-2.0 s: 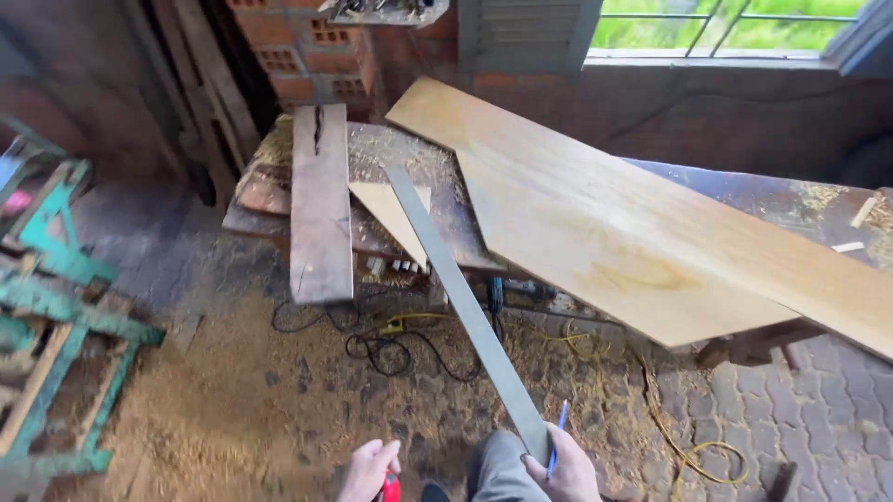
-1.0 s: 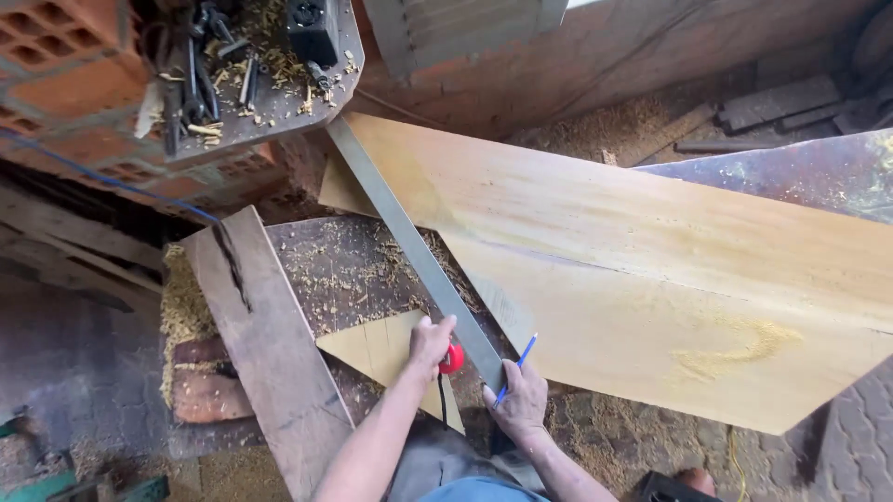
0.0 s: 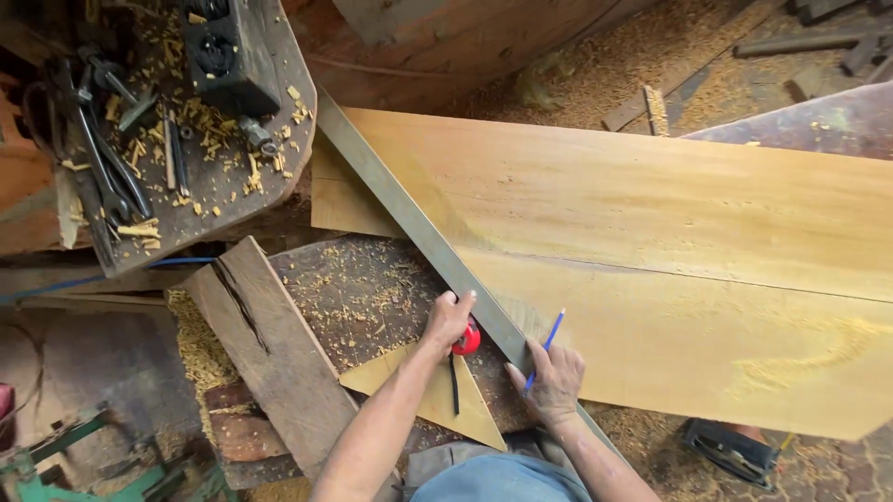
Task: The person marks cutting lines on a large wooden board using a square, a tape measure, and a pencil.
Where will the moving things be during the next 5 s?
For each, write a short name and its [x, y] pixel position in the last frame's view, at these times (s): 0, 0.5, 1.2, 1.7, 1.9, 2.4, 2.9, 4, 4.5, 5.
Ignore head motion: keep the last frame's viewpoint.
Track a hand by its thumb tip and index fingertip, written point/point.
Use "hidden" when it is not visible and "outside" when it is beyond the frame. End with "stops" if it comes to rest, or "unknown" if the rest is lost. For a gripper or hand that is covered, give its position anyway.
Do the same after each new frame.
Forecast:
long metal straightedge: [458, 276] [456, 281] [443, 273] [445, 273] [445, 273] [465, 280] [496, 295] [514, 332] [514, 332] [455, 284]
red tape measure: [466, 339] [336, 264] [339, 261] [346, 265] [351, 260] [454, 305] [495, 291] [689, 181] [515, 340] [450, 323]
blue pencil: [544, 350] [544, 343] [535, 330] [536, 327] [536, 326] [606, 314] [752, 409] [741, 423] [713, 457] [654, 448]
trapezoid wooden board: [698, 349] [698, 349] [698, 349] [698, 349] [698, 349] [698, 349] [711, 305] [773, 343] [717, 339] [717, 339]
long wooden board: [656, 206] [656, 206] [631, 187] [626, 191] [621, 185] [699, 198] [699, 198] [763, 210] [665, 205] [665, 205]
left hand: [469, 294]/[464, 310] [329, 223]/[316, 238] [349, 213]/[320, 220] [354, 220]/[335, 232] [356, 219]/[328, 231] [463, 261]/[450, 283] [521, 242]/[498, 255] [737, 164]/[718, 141] [532, 290]/[524, 299] [458, 271]/[458, 290]
right hand: [510, 370]/[531, 342] [517, 377]/[531, 330] [510, 367]/[519, 320] [511, 365]/[520, 316] [511, 363]/[520, 315] [574, 336]/[587, 306] [734, 372]/[781, 388] [759, 393]/[736, 384] [698, 444]/[708, 439] [628, 449]/[637, 444]

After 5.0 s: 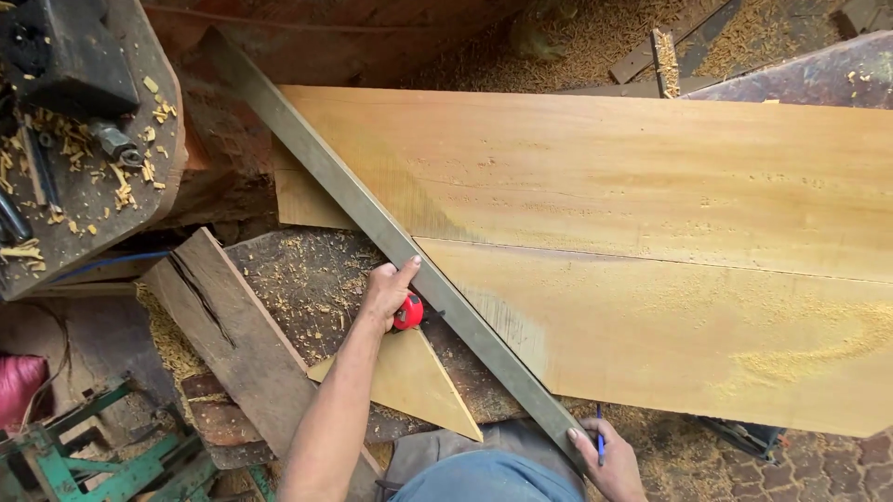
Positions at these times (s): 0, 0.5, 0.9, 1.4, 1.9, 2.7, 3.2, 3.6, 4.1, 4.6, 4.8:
long metal straightedge: [416, 269] [420, 266] [426, 265] [402, 262] [377, 250] [360, 238] [361, 229] [362, 229] [363, 225] [369, 232] [368, 236]
red tape measure: [407, 311] [409, 306] [414, 302] [396, 303] [384, 305] [368, 293] stops
blue pencil: [600, 435] [599, 443] [729, 443] [648, 421] [406, 158] [248, 66] [251, 63] [252, 53] [334, 155] [384, 215] [373, 203]
left hand: [418, 258]/[419, 275] [421, 256]/[418, 275] [427, 252]/[425, 268] [405, 253]/[409, 267] [394, 252]/[390, 275] [378, 240]/[378, 269] [379, 239]/[381, 262] stops
right hand: [575, 435]/[585, 429] [572, 440]/[583, 431] [697, 417]/[687, 417] [659, 387]/[653, 381] [375, 147]/[382, 170] [237, 67]/[232, 60] [248, 67]/[248, 59] [246, 55]/[247, 51] [330, 162]/[331, 157] [382, 219]/[381, 214] [367, 206]/[366, 203]

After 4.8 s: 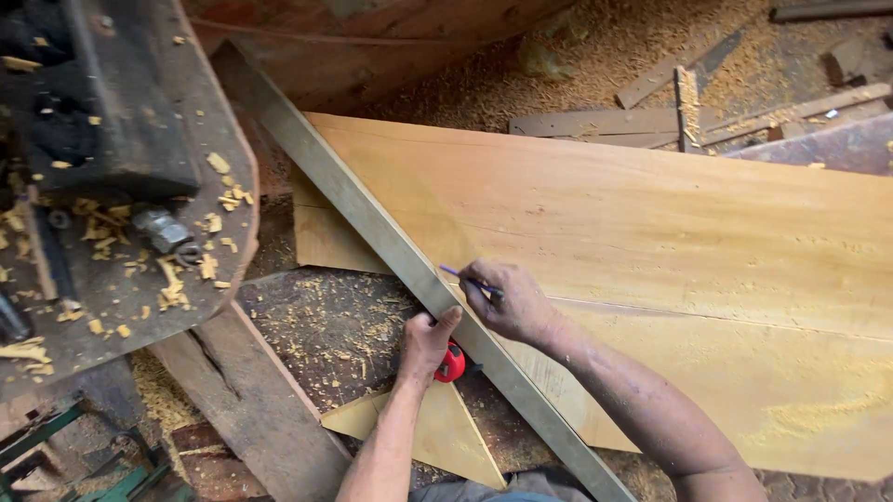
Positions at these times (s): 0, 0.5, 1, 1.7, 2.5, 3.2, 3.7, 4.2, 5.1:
long metal straightedge: [441, 303] [442, 295] [447, 298] [471, 341] [482, 314] [464, 411] [500, 417] outside outside
red tape measure: [449, 364] [449, 360] [454, 361] [422, 350] [439, 431] [474, 489] outside outside hidden
blue pencil: [470, 280] [341, 131] [398, 178] [618, 402] [658, 443] [679, 494] outside outside outside
left hand: [460, 308]/[453, 324] [461, 305]/[455, 320] [468, 308]/[457, 331] [435, 296]/[431, 304] [453, 381]/[443, 389] [502, 452]/[495, 453] outside outside outside
right hand: [464, 285]/[461, 280] [338, 136]/[338, 126] [391, 180]/[390, 179] [586, 420]/[587, 406] [604, 471]/[622, 444] unknown

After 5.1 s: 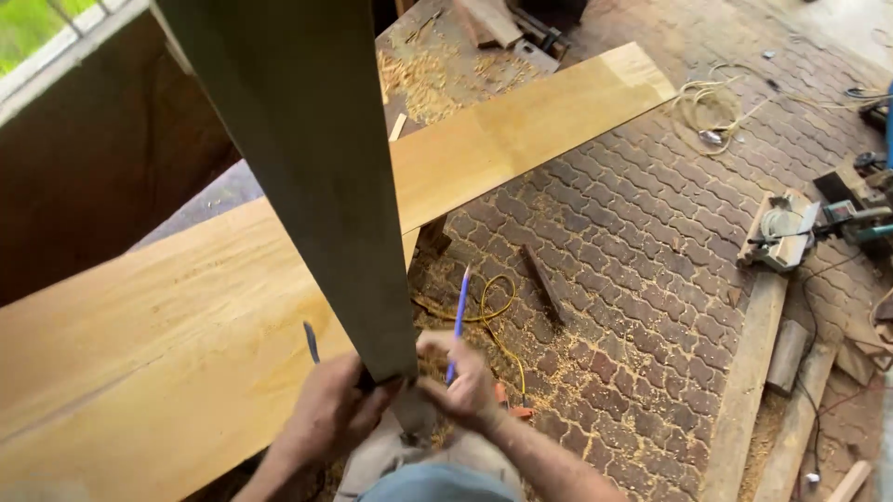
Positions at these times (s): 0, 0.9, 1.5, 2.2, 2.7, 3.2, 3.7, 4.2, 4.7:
long metal straightedge: [335, 209] [480, 121] [405, 252] [396, 240] [389, 245] [390, 246] [390, 244] [393, 251] [387, 244]
red tape measure: hidden hidden [468, 318] [422, 273] [416, 273] stops
blue pencil: [458, 323] [456, 136] [402, 158] [384, 149] [382, 142] [380, 141] [381, 140] [374, 140] [373, 149]
left hand: [392, 384]/[392, 367] [436, 323]/[423, 311] [433, 295]/[447, 299] [392, 277]/[399, 278] [386, 278]/[390, 280] [388, 277]/[392, 280] stops
right hand: [415, 379]/[427, 336] [468, 140]/[449, 126] [436, 182]/[412, 172] [418, 172]/[391, 164] [414, 167]/[388, 159] [414, 163]/[386, 157] [412, 160]/[387, 155] [384, 149]/[371, 154] [383, 156]/[375, 159]

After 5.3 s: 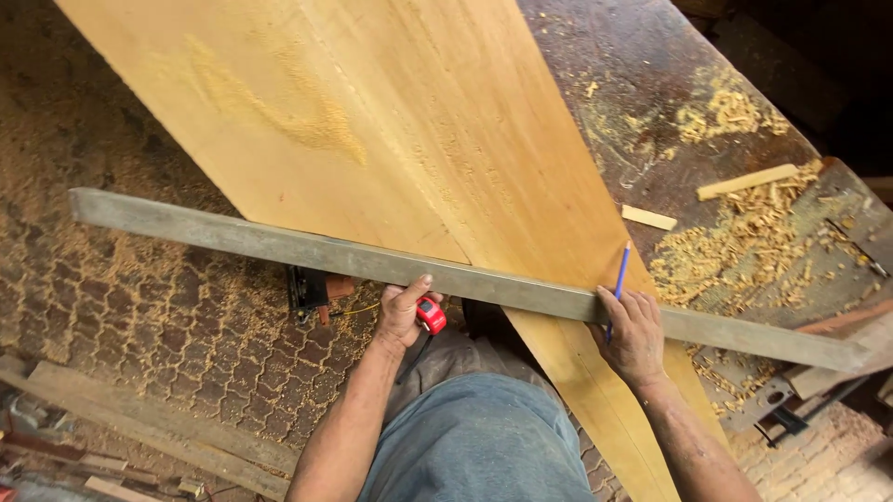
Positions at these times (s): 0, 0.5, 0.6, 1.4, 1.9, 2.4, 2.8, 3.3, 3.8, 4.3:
blue pencil: [618, 286] [586, 277] [570, 273] [525, 261] [524, 258] [524, 260] [523, 259] [532, 264] [681, 304] [723, 316]
right hand: [589, 321]/[602, 287] [581, 279]/[576, 266] [564, 271]/[556, 265] [515, 263]/[514, 261] [515, 261]/[515, 260] [516, 262]/[515, 261] [515, 263]/[513, 262] [525, 267]/[523, 265] [665, 303]/[661, 302] [711, 314]/[713, 310]

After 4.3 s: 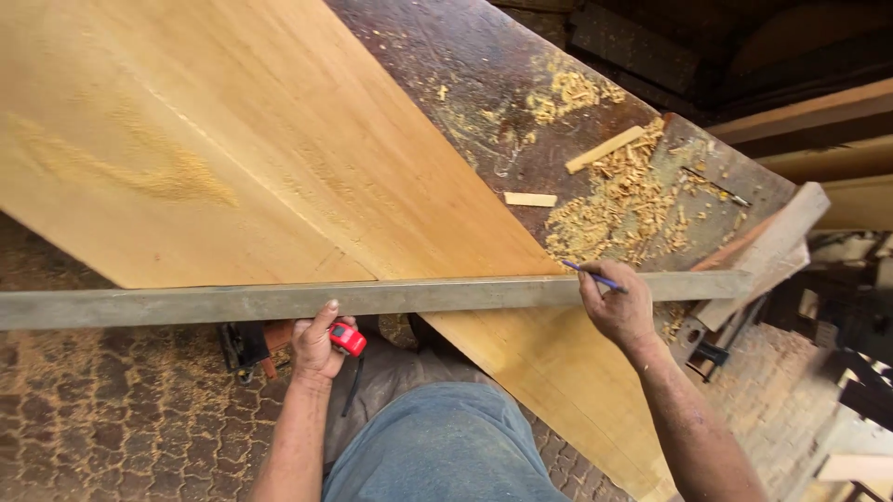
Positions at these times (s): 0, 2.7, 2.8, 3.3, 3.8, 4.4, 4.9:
long metal straightedge: [370, 297] [393, 119] stops
red tape measure: [347, 337] [198, 379] [166, 385] [159, 368] [22, 317] outside outside
blue pencil: [592, 275] hidden [336, 232] [116, 213] [10, 143] outside outside
left hand: [334, 303]/[337, 305] [201, 356]/[192, 362] [168, 361]/[162, 367] [147, 341]/[160, 341] [24, 296]/[29, 298] outside outside

